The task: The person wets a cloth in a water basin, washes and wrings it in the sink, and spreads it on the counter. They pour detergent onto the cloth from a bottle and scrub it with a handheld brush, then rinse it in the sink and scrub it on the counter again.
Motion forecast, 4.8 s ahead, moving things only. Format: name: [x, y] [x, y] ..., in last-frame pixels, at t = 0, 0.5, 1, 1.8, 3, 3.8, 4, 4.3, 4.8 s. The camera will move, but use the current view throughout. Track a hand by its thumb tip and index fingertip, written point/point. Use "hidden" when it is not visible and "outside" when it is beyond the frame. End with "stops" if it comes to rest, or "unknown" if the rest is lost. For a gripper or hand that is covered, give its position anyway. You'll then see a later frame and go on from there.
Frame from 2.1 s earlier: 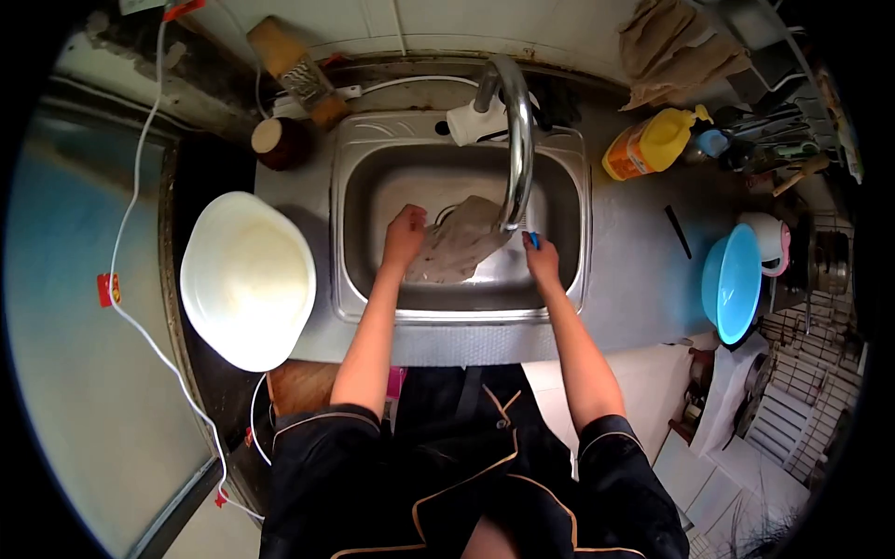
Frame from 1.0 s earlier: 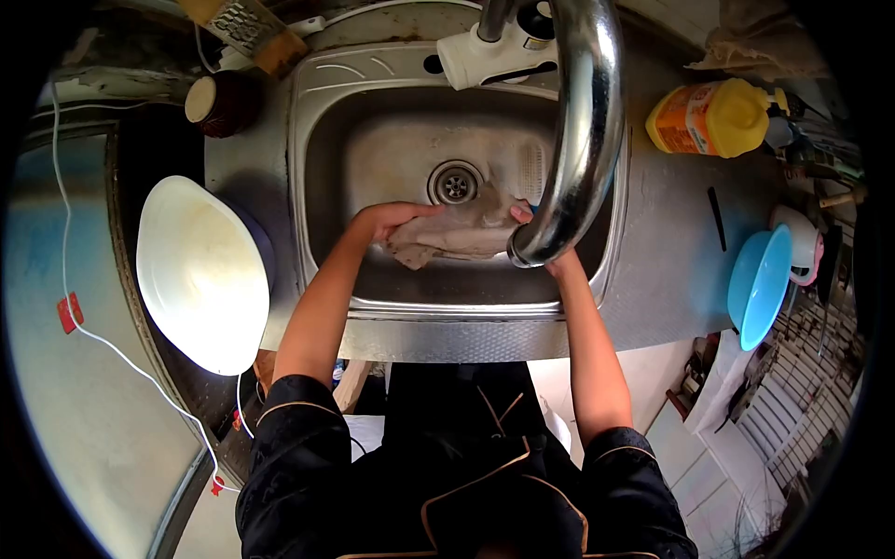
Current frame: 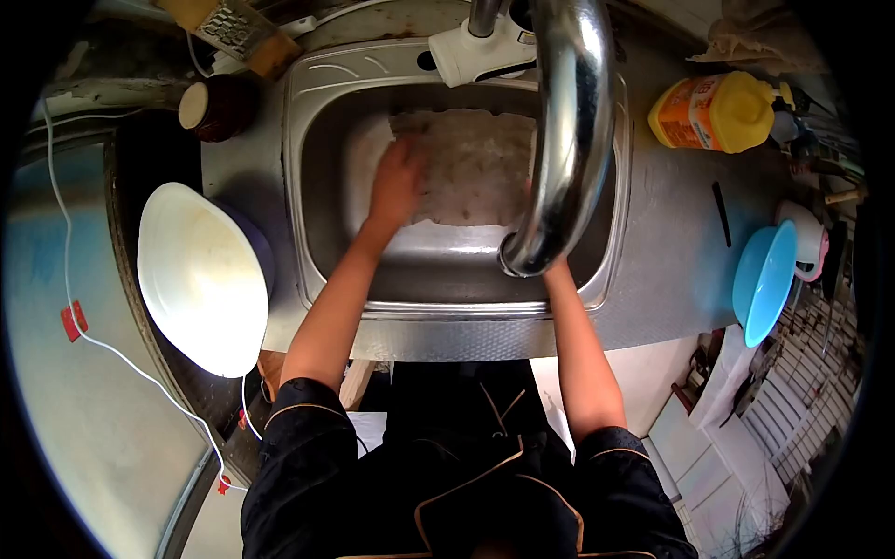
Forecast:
grey-brown dishcloth: [467, 168] [497, 145] [464, 161] hidden [462, 166] [459, 172] stops
white scrub brush with blue handle: [496, 174] [481, 174] [459, 172] [507, 159] [481, 156] [488, 153] [485, 150] [531, 150] [477, 162]
left hand: [417, 170]/[420, 141] [454, 219]/[427, 159] [457, 226]/[431, 161] unknown
right hand: [529, 195]/[535, 196] [474, 177]/[484, 177] [472, 181]/[479, 184] [506, 182]/[512, 180] [482, 173]/[484, 179] [482, 177]/[493, 178] [484, 162]/[494, 171] [530, 162]/[531, 174] [479, 172]/[486, 187]

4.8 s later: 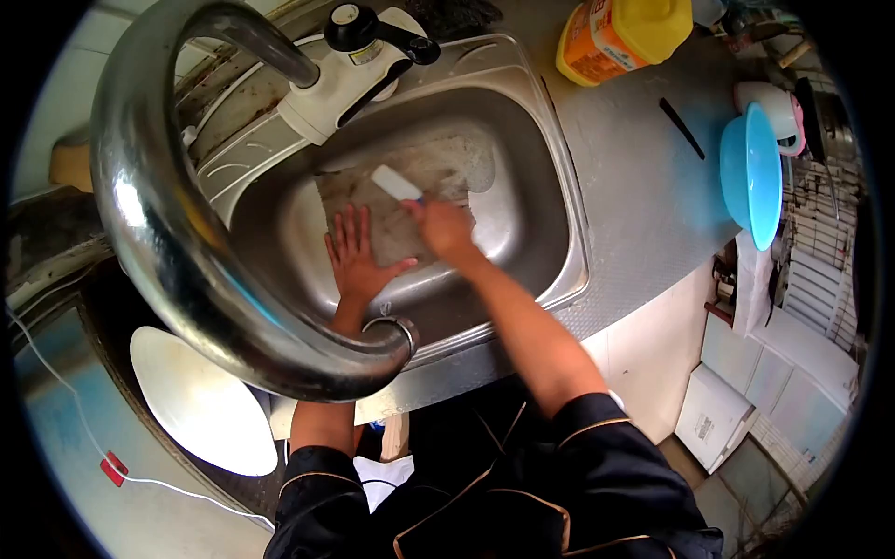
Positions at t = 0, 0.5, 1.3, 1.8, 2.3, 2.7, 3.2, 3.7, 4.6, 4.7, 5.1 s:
grey-brown dishcloth: [394, 210] [408, 199] [461, 245] [614, 244] [647, 239] [658, 240] [657, 243] [657, 245] [657, 250] [656, 249] hidden
white scrub brush with blue handle: [404, 190] [477, 188] [572, 114] [657, 184] [651, 151] [654, 240] [629, 169] [616, 192] [608, 177] [630, 238] [627, 234]
left hand: [413, 263]/[362, 207] [363, 256]/[335, 248] [327, 309]/[343, 291] [600, 314]/[592, 326] [688, 269]/[689, 266] [678, 245]/[641, 275] [682, 241]/[635, 278] unknown
right hand: [408, 200]/[425, 209] [446, 220]/[468, 220] [576, 177]/[580, 176] [664, 208]/[663, 189] [667, 165]/[664, 143] [671, 246]/[663, 221] [647, 189]/[641, 163] [637, 205]/[631, 175] [628, 192]/[630, 163] [649, 245]/[641, 206] [647, 242]/[640, 210]

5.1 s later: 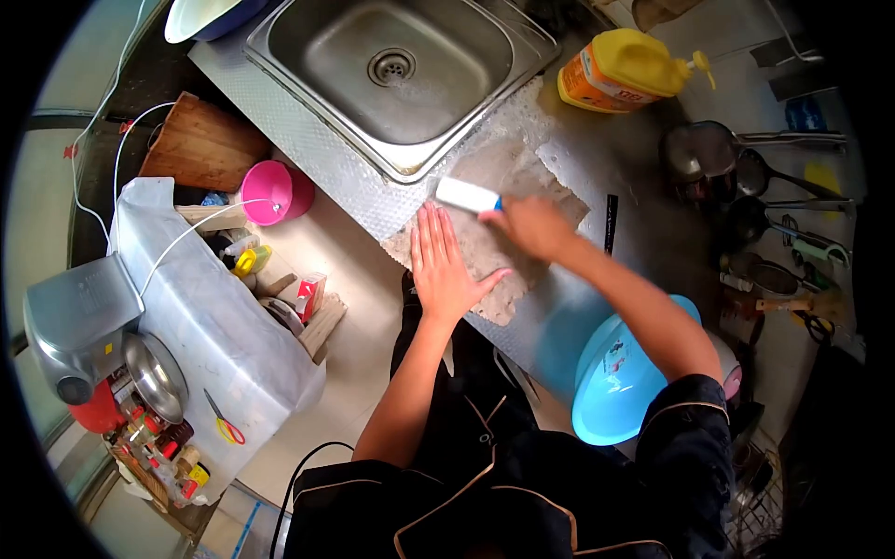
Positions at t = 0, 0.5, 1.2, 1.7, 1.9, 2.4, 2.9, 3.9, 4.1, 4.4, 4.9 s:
white scrub brush with blue handle: [478, 198] [487, 184] [527, 165] [493, 228] [540, 166] [503, 228] [497, 223] [501, 231] [542, 194] [520, 233] [564, 193]
right hand: [485, 215]/[509, 211] [493, 203]/[521, 198] [527, 186]/[553, 186] [503, 242]/[529, 237] [529, 204]/[552, 200] [509, 247]/[535, 245] [503, 241]/[528, 238] [508, 251]/[533, 250] [544, 215]/[560, 217] [526, 250]/[549, 250] [563, 213]/[580, 228]

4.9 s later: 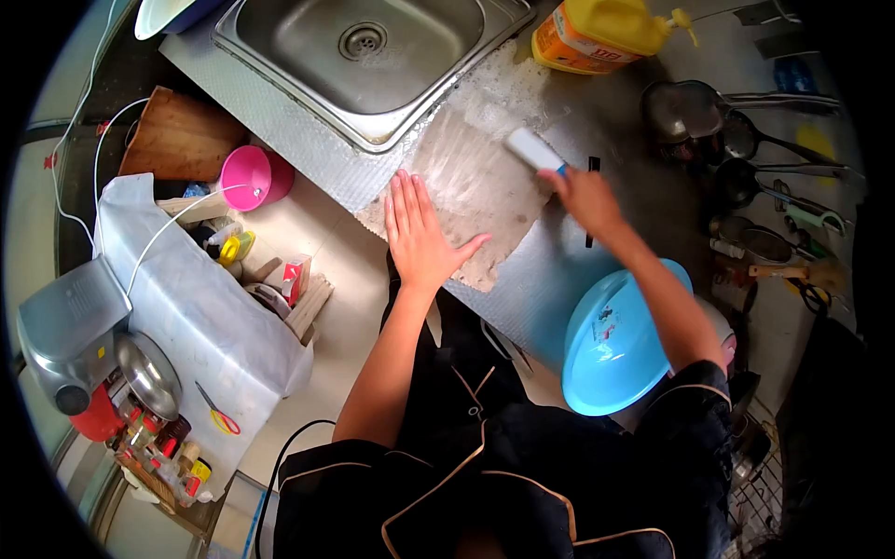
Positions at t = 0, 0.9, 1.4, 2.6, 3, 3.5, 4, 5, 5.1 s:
grey-brown dishcloth: hidden hidden [470, 195] hidden [475, 192] [471, 188] [509, 191] [493, 206] [492, 206]
white scrub brush with blue handle: [543, 155] [552, 165] [536, 200] [549, 159] [564, 150] [565, 140] [655, 185] [519, 288] [524, 273]
right hand: [541, 175]/[562, 190] [551, 183]/[566, 198] [541, 218]/[564, 221] [541, 192]/[557, 206] [563, 166]/[581, 178] [550, 164]/[566, 164] [621, 216]/[633, 221] [512, 314]/[529, 311] [511, 295]/[527, 300]

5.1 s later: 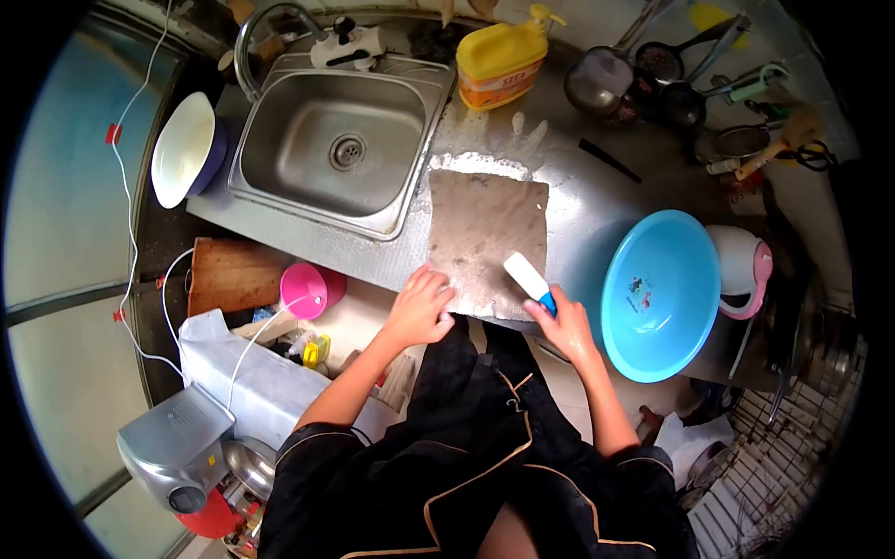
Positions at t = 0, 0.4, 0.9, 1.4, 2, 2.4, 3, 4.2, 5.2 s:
white scrub brush with blue handle: [533, 284] [457, 250] [464, 181] [466, 265] [474, 194] [464, 236] [486, 244] [503, 189] [538, 176]
left hand: [447, 320]/[447, 297] [488, 331]/[481, 279] stops
right hand: [527, 304]/[546, 304] [463, 260]/[484, 251] [468, 200]/[491, 195] [476, 274]/[496, 258] [477, 218]/[498, 208] [470, 244]/[494, 233] [494, 246]/[513, 240] [506, 206]/[530, 204] [539, 187]/[563, 195]

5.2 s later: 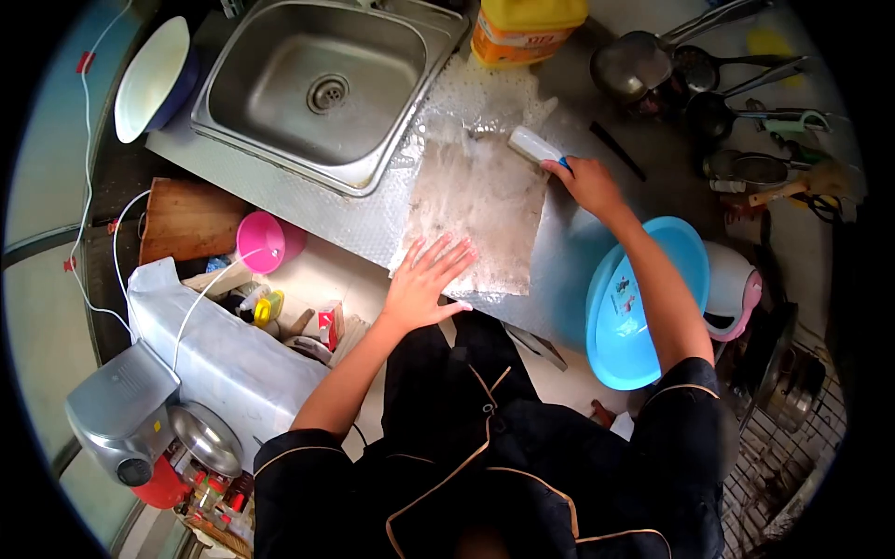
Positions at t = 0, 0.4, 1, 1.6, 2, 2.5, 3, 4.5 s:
grey-brown dishcloth: [473, 217] [483, 209] [488, 225] [437, 164] [306, 71] [297, 66] [304, 63] [302, 60]
white scrub brush with blue handle: [543, 151] [563, 174] [569, 212] [568, 219] stops
left hand: [470, 308]/[474, 253] [475, 289]/[474, 248] [476, 205]/[481, 172] [430, 118]/[440, 84] [327, 38]/[340, 45] [317, 37]/[316, 39] [313, 45]/[333, 52] [309, 32]/[327, 39]
right hand: [545, 163]/[566, 177] [561, 196]/[559, 204] [560, 247]/[571, 240] [467, 198]/[486, 182] [316, 65]/[315, 48] [328, 76]/[335, 73] [298, 28]/[317, 34] [328, 39]/[369, 20]

